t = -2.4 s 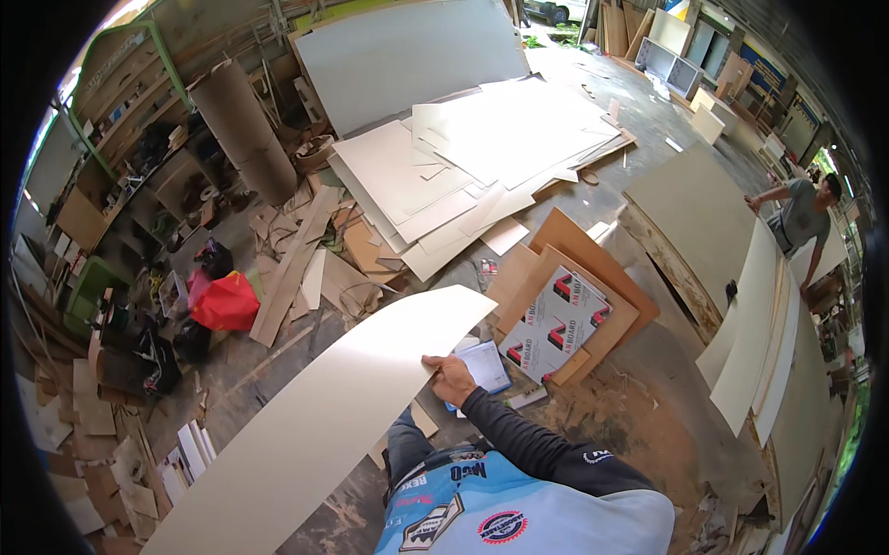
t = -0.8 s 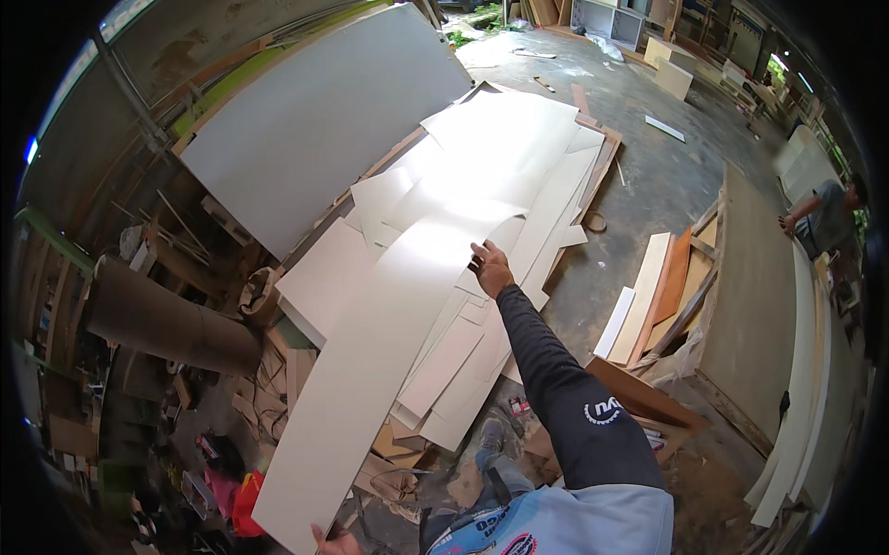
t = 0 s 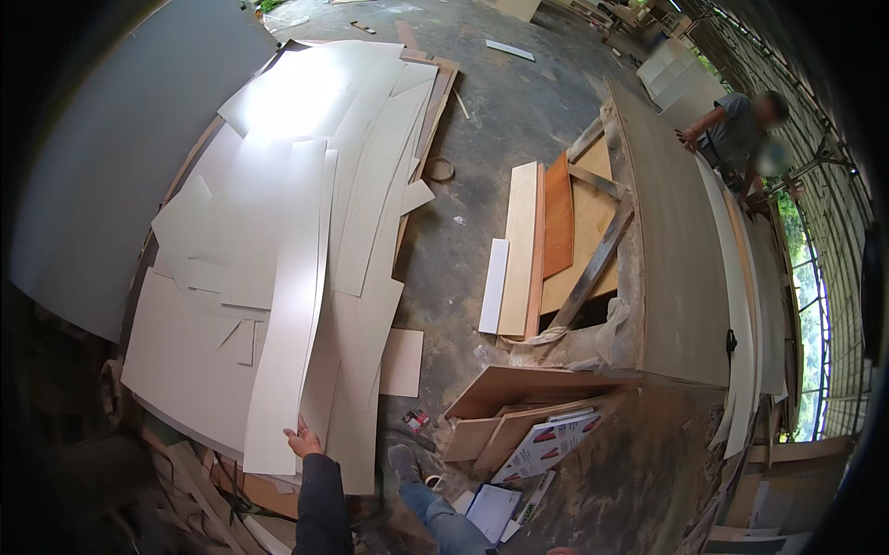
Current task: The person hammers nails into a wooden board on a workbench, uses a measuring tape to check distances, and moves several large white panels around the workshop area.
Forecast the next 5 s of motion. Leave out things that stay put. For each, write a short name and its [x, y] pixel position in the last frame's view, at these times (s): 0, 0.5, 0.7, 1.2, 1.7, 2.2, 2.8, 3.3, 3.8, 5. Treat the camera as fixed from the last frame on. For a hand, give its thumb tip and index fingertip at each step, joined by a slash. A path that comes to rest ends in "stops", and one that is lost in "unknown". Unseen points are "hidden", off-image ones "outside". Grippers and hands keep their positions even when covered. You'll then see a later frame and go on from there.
long narrow white laminate strip: [296, 296] [294, 245] [294, 245] [294, 245] [294, 245] [294, 245] [294, 245] hidden hidden hidden
left hand: [279, 428]/[291, 420] [285, 416]/[300, 421] [346, 479]/[347, 481] [313, 533]/[312, 538] outside unknown
right hand: [545, 550]/[542, 550] [498, 532]/[493, 533] [493, 533]/[488, 533] outside outside outside outside [681, 534]/[686, 522] [730, 469]/[738, 455] [738, 410]/[746, 393]

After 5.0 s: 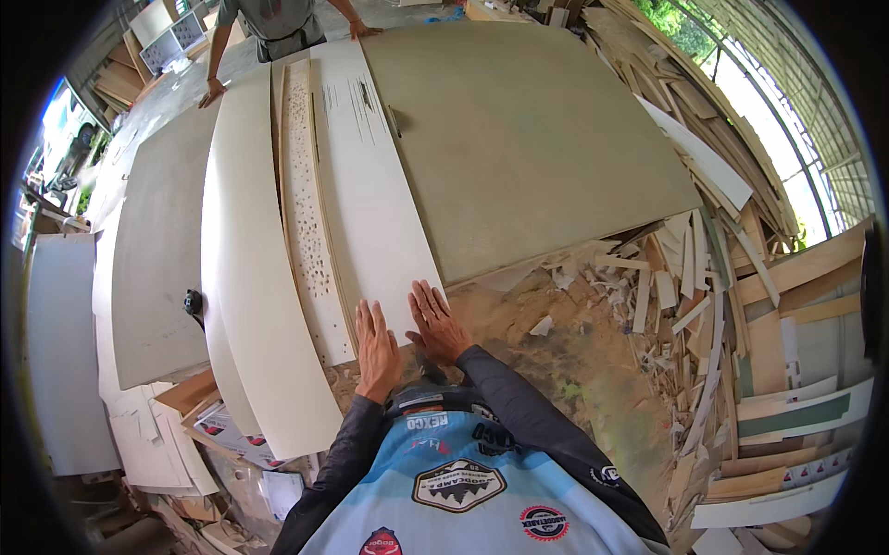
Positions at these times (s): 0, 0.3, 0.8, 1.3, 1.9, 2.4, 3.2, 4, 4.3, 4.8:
wide cream laminate sheet: [250, 257] [250, 257] [250, 257] [250, 257] [250, 257] [250, 257] [240, 235] [229, 242] stops
left hand: [388, 336]/[375, 303] [400, 311]/[381, 281] [419, 268]/[401, 237] [405, 294]/[400, 262] [414, 290]/[409, 259] [409, 289]/[406, 273] [329, 369]/[284, 332] [315, 402]/[282, 354] [308, 395]/[277, 343] [288, 367]/[249, 342]
right hand: [409, 335]/[413, 294] [398, 316]/[400, 277] [391, 308]/[393, 267] unknown

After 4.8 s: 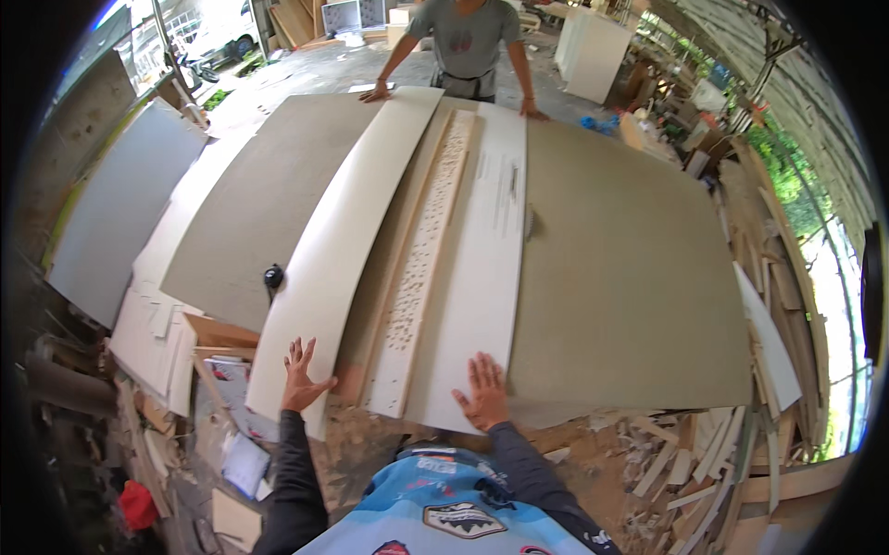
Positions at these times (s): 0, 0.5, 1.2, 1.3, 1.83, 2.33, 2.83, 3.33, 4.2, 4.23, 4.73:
left hand: [325, 382]/[303, 342] [271, 411]/[277, 409] [274, 401]/[279, 399] [273, 402]/[278, 398] [277, 413]/[276, 415] [401, 380]/[382, 351] [418, 377]/[402, 346] [361, 290]/[335, 265] [458, 360]/[440, 328] [448, 357]/[427, 325] [307, 378]/[271, 371]

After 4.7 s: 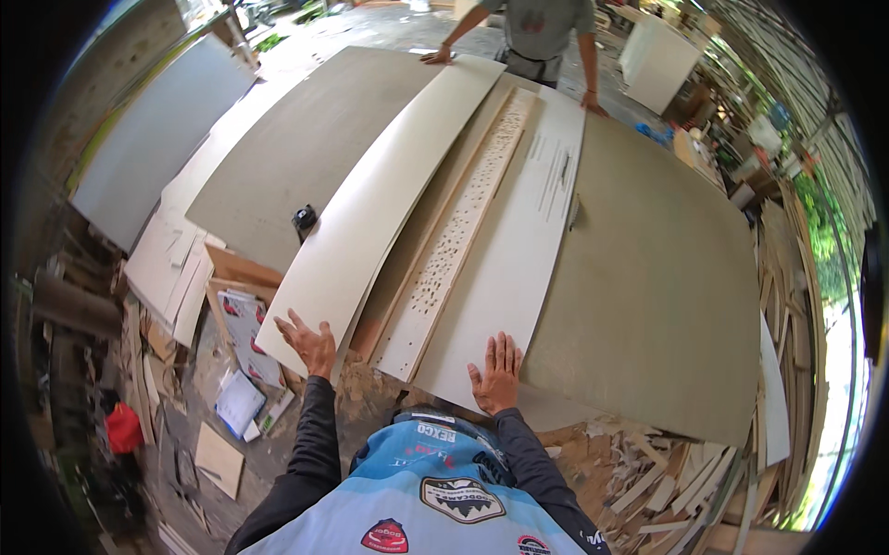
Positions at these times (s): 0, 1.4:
left hand: [324, 325]/[288, 311] [292, 433]/[308, 413]
right hand: [472, 365]/[494, 338] [380, 360]/[355, 338]

